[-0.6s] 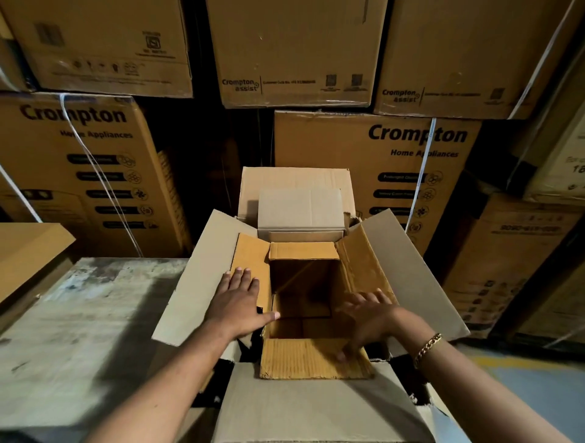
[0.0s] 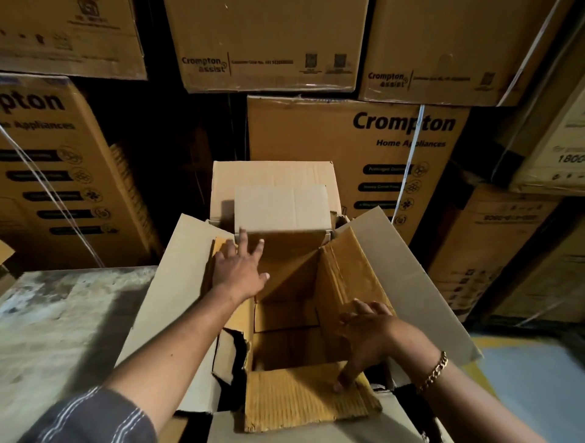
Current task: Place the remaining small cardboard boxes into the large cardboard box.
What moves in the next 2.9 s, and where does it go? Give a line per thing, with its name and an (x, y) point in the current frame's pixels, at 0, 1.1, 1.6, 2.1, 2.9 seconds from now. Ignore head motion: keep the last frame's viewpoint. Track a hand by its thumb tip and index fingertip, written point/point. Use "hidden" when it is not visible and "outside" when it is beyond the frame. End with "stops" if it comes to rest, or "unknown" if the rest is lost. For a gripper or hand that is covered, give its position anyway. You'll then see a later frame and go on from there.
small open brown cardboard box: (291, 322) (288, 292) (289, 315) (292, 320) (292, 308)
left hand: (268, 271)/(261, 235) (270, 270)/(256, 238) (274, 273)/(260, 241) (278, 343)/(251, 297) (240, 333)/(223, 282)
right hand: (335, 377)/(332, 325) (304, 296)/(298, 262) (331, 377)/(326, 317) (326, 376)/(346, 305) (338, 316)/(350, 265)

